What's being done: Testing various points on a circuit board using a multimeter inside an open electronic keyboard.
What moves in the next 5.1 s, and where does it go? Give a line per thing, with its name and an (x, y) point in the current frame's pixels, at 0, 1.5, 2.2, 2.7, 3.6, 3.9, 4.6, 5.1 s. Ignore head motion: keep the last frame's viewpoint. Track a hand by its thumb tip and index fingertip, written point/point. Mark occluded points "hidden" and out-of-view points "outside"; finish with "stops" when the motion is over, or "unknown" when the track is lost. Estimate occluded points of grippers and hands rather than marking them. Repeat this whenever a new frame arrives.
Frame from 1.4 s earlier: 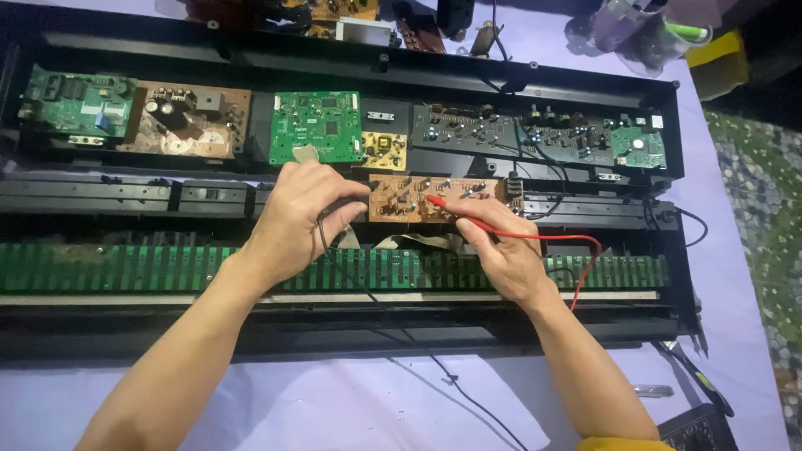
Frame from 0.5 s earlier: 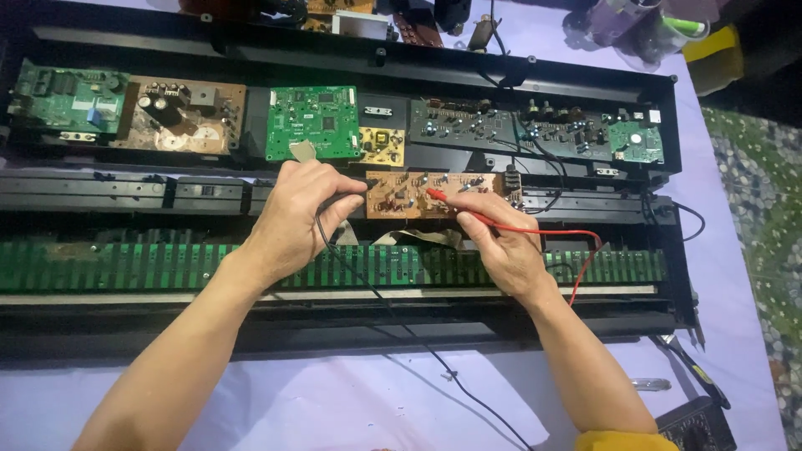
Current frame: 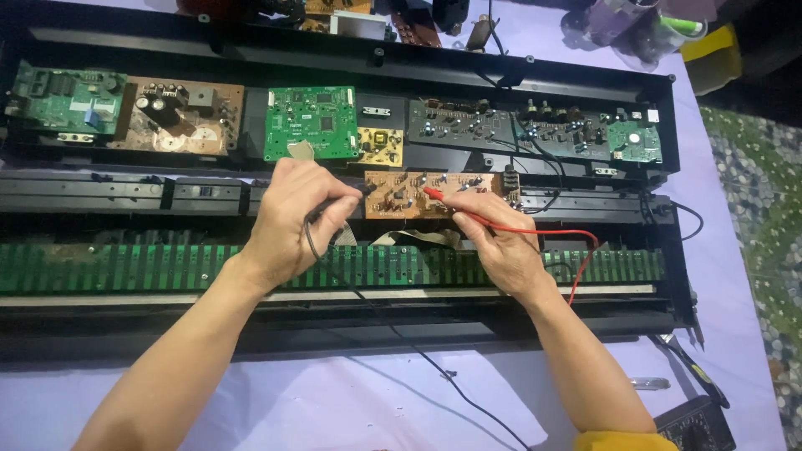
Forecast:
red multimeter probe: (437, 195) (434, 194) (438, 193) (440, 194) (438, 194) (441, 194) (438, 194) (458, 193)
right hand: (455, 213)/(441, 199) (455, 214)/(439, 200) (455, 213)/(440, 198) (457, 212)/(442, 198) (453, 212)/(439, 197) (458, 209)/(443, 197) (456, 210)/(441, 198) (475, 202)/(460, 194)

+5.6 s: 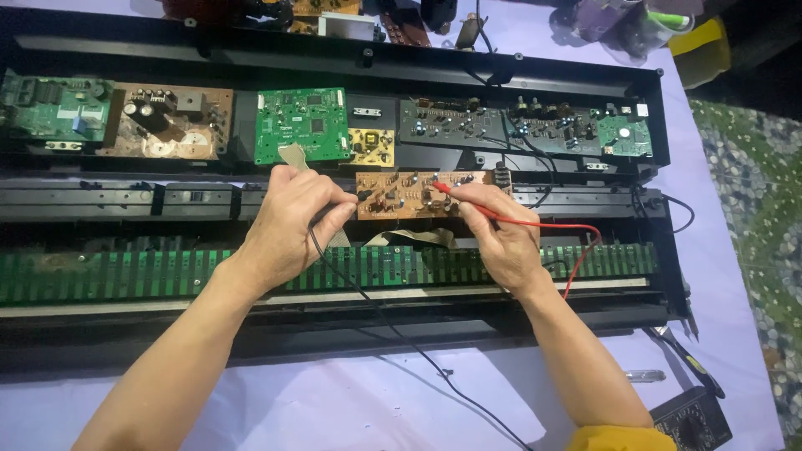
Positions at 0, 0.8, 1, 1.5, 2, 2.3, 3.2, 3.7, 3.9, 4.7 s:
red multimeter probe: (446, 190) (446, 191) (446, 191) (450, 190) (447, 192) (446, 191) (361, 410) (484, 413) (509, 385) (454, 189)
right hand: (462, 201)/(449, 191) (464, 202)/(450, 193) (462, 202)/(450, 195) (466, 200)/(451, 193) (466, 201)/(449, 191) (466, 201)/(450, 193) (441, 400)/(422, 395) outside/(505, 404) (537, 394)/(530, 401) (465, 198)/(458, 190)

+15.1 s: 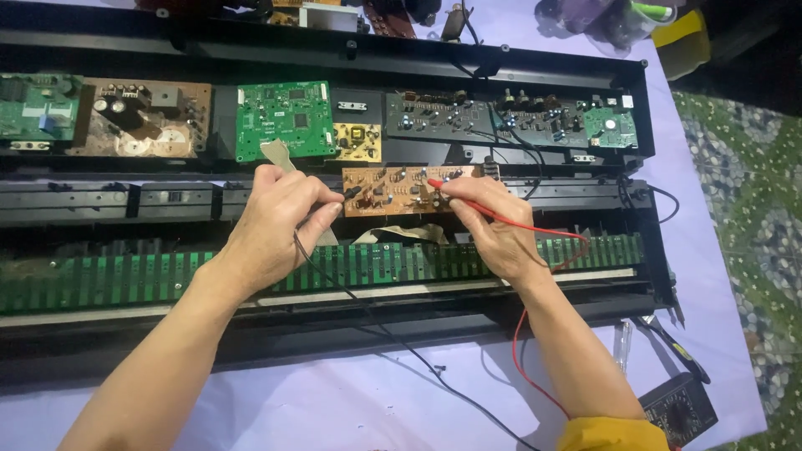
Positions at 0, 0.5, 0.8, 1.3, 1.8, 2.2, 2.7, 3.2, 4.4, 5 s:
red multimeter probe: (439, 185) (437, 187) (433, 188) (424, 190) (419, 189) (417, 190) (415, 192) (415, 192) (411, 198) (417, 198)
right hand: (453, 198)/(440, 190) (452, 200)/(440, 190) (452, 202)/(438, 190) (444, 209)/(427, 194) (439, 210)/(422, 195) stops

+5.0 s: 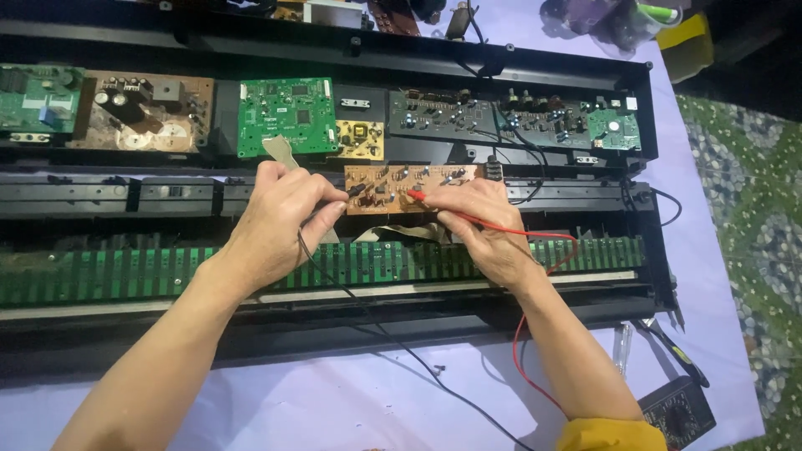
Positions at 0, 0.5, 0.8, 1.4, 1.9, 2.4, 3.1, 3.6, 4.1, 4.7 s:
right hand: (438, 213)/(423, 199) (444, 209)/(429, 198) (443, 211)/(428, 199) (448, 209)/(432, 198) stops

